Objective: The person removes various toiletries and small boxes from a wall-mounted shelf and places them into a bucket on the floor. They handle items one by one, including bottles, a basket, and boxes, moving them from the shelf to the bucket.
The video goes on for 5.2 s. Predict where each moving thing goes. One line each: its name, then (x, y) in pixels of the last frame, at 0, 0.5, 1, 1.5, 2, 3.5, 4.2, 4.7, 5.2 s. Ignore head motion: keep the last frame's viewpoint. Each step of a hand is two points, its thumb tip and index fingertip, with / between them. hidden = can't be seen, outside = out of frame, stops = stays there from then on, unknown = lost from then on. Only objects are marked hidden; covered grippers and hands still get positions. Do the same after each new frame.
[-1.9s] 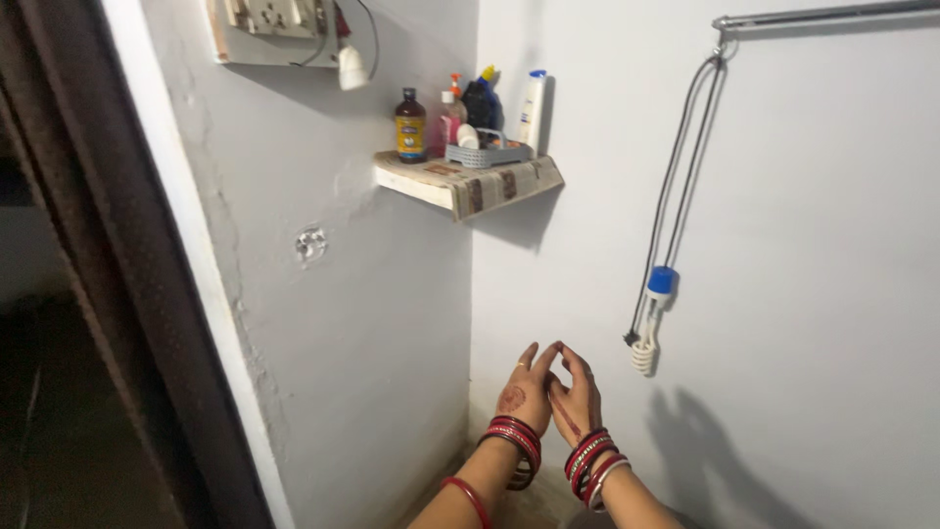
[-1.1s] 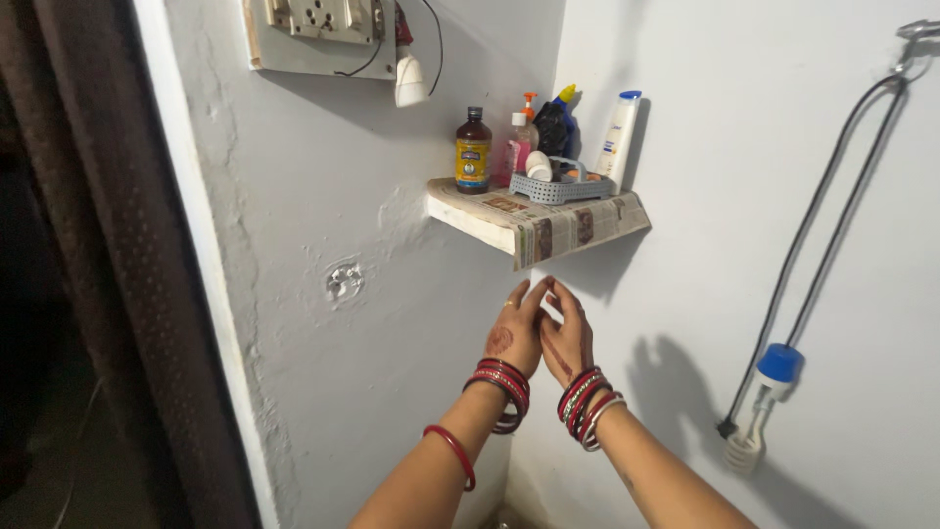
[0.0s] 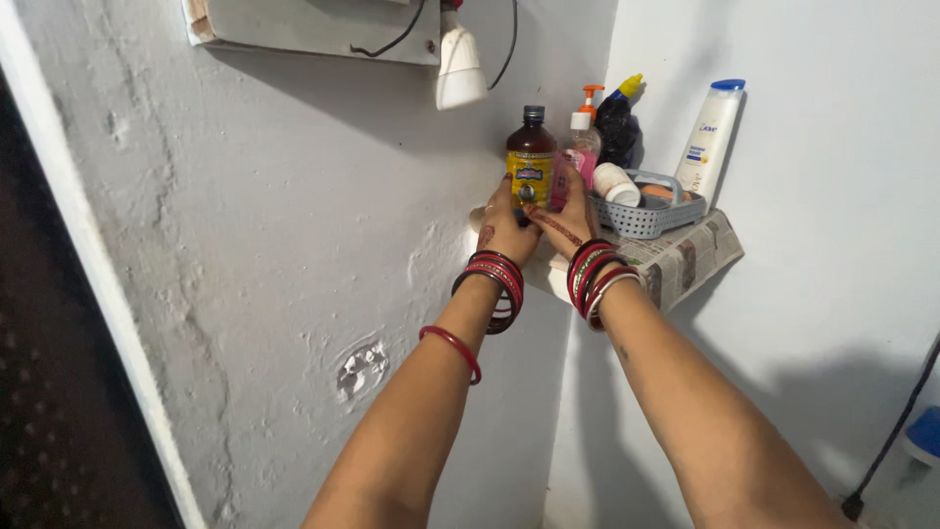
brown bottle with yellow label: (530, 165) (535, 182) (540, 185) (534, 179) (574, 184) outside outside outside outside
left hand: (539, 217)/(507, 173) (560, 250)/(502, 188) (559, 244)/(500, 198) (539, 238)/(502, 187) (563, 242)/(527, 186) outside/(788, 506) outside outside outside
right hand: (525, 210)/(567, 162) (534, 241)/(578, 177) (532, 239)/(583, 180) (510, 224)/(564, 179) (544, 230)/(596, 182) outside/(852, 509) outside outside outside

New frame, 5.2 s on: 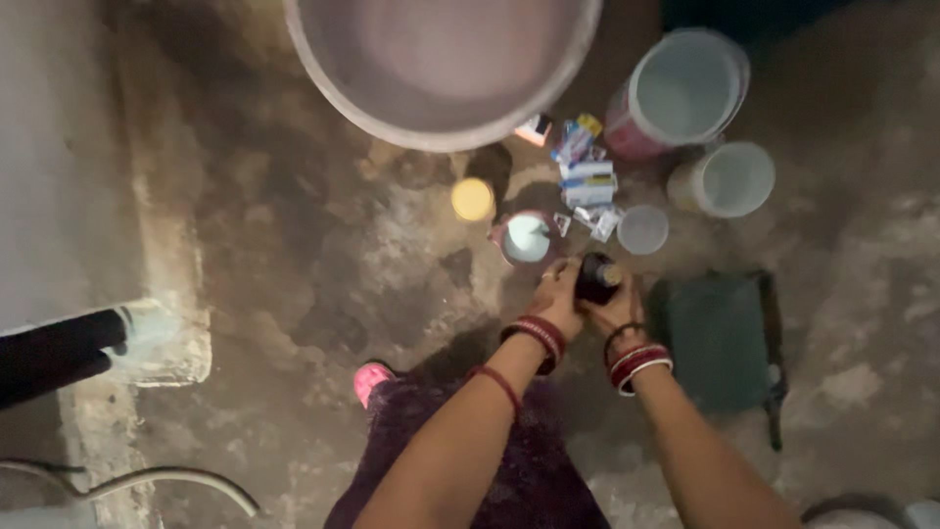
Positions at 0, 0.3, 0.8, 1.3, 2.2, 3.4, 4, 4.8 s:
brown bottle with yellow label: (596, 278) (600, 265) (586, 248) (586, 248) hidden hidden hidden hidden
left hand: (584, 304)/(578, 255) (588, 293)/(593, 254) (595, 272)/(599, 256) (602, 296)/(605, 249) (569, 344)/(610, 254) unknown
right hand: (577, 300)/(614, 265) (584, 281)/(611, 260) (589, 260)/(610, 236) (592, 273)/(624, 245) (569, 279)/(600, 200) unknown

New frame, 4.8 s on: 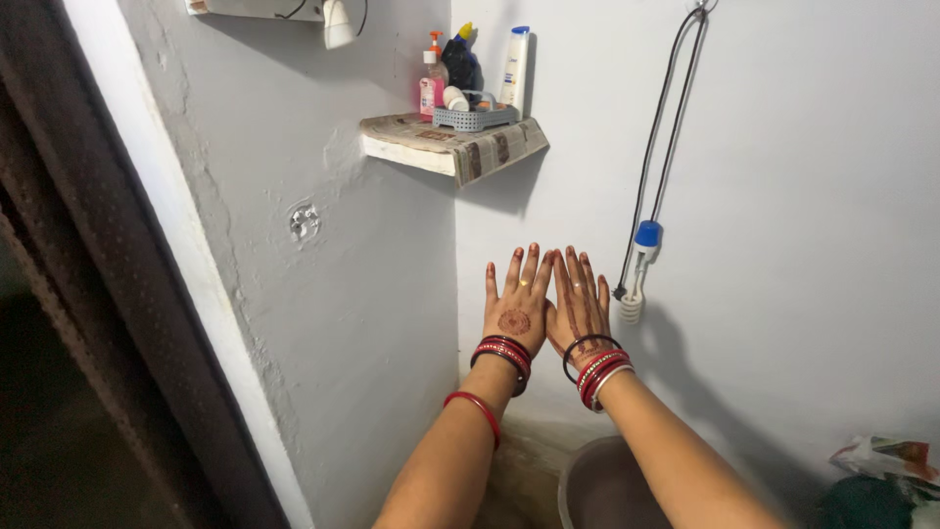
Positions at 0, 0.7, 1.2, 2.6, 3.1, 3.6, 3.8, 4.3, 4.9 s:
grey plastic basket with toiletries: (476, 115) (476, 115) (476, 115) (438, 138) (441, 140) (459, 138) (468, 138) (499, 158) (573, 200)
left hand: (546, 303)/(549, 252) (510, 243)/(509, 196) (487, 186)/(484, 145) (445, 150)/(414, 121) (446, 156)/(418, 124) (455, 157)/(417, 114) (463, 164)/(419, 115) (504, 183)/(457, 134) (568, 215)/(527, 188)
right hand: (551, 304)/(558, 253) (516, 244)/(518, 199) (490, 189)/(494, 149) (455, 128)/(464, 107) (462, 126)/(468, 127) (481, 128)/(493, 130) (492, 126)/(502, 129) (527, 149)/(538, 148) (594, 200)/(607, 196)

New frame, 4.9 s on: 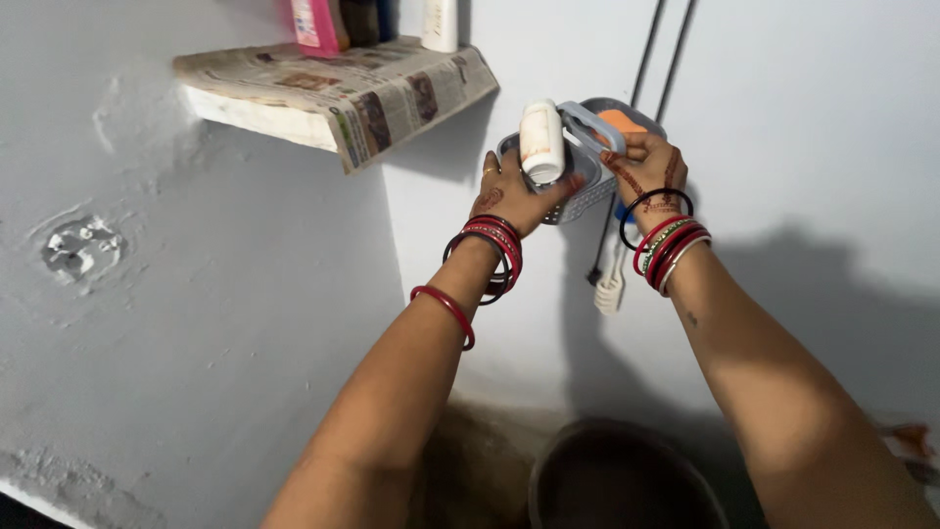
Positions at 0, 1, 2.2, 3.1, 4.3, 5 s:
grey plastic basket with toiletries: (579, 159) (790, 434) outside outside outside hidden
left hand: (581, 187)/(515, 147) (748, 433)/(678, 361) outside outside outside/(675, 487) (589, 310)/(581, 244)
right hand: (604, 155)/(620, 148) (792, 423)/(824, 423) outside outside outside/(698, 503) (599, 304)/(594, 254)

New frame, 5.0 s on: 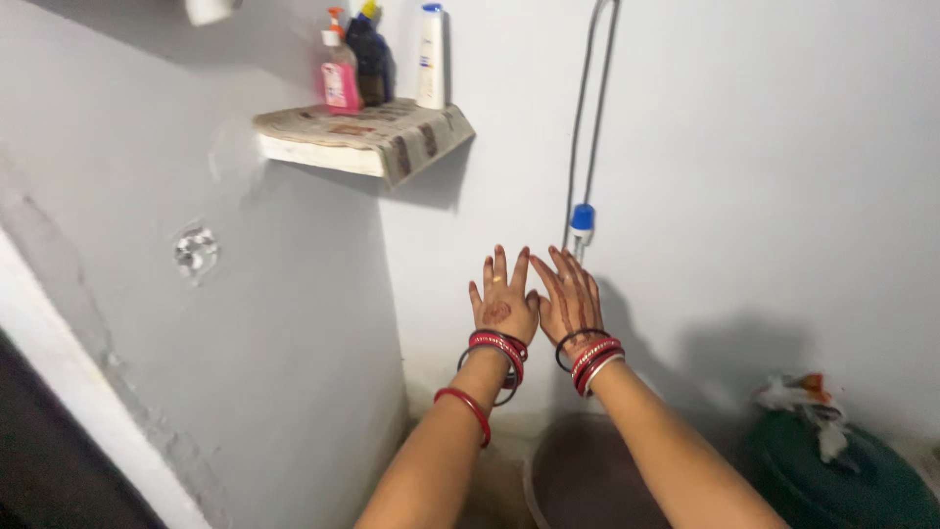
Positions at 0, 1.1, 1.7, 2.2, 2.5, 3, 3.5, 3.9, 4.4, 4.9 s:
white Dove bottle with blue cap: (430, 57) (430, 57) (430, 57) (357, 90) (351, 88) (356, 88) (391, 85) (441, 115) (561, 213) (648, 430)
left hand: (534, 298)/(524, 248) (360, 130)/(347, 91) (368, 132)/(357, 105) (377, 145)/(362, 117) (381, 150)/(364, 120) (398, 146)/(364, 122) (444, 134)/(419, 112) (491, 147)/(457, 127) (585, 229)/(551, 199) (659, 452)/(636, 412)
right hand: (542, 296)/(535, 256) (372, 131)/(362, 93) (378, 137)/(388, 107) (384, 119)/(397, 117) (381, 141)/(401, 121) (384, 151)/(403, 135) (426, 155)/(443, 132) (465, 173)/(489, 145) (552, 243)/(570, 218) (649, 471)/(648, 423)

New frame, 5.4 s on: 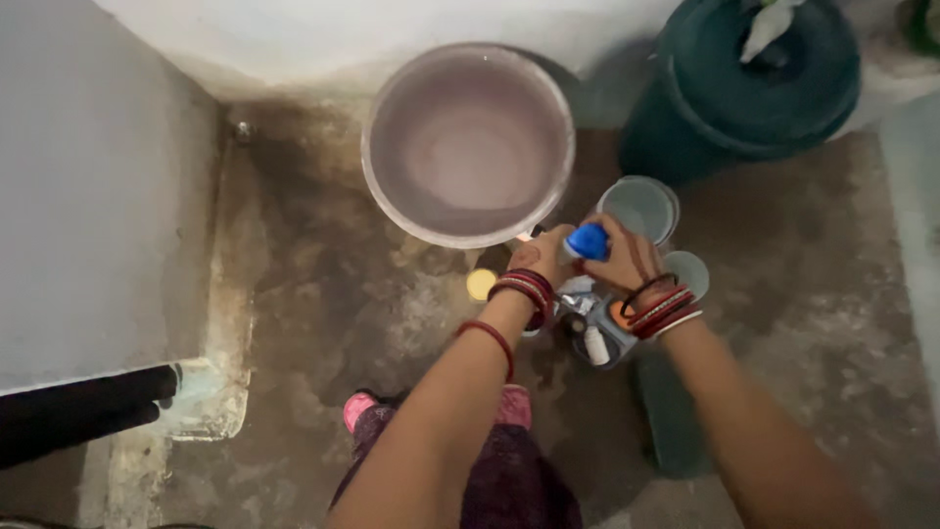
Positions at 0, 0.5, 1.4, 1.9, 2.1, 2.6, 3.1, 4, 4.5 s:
white Dove bottle with blue cap: (580, 250) (552, 253) (535, 266) (545, 254) (545, 254) hidden hidden hidden hidden
left hand: (583, 264)/(572, 226) (555, 272)/(557, 241) (550, 287)/(542, 260) (547, 274)/(540, 239) (544, 257)/(540, 219) (519, 221)/(516, 167) (462, 110)/(439, 17) unknown
right hand: (579, 262)/(589, 224) (559, 261)/(566, 237) (555, 284)/(555, 262) (552, 269)/(553, 242) (551, 253)/(552, 221) (525, 212)/(532, 167) (475, 100)/(463, 16) unknown

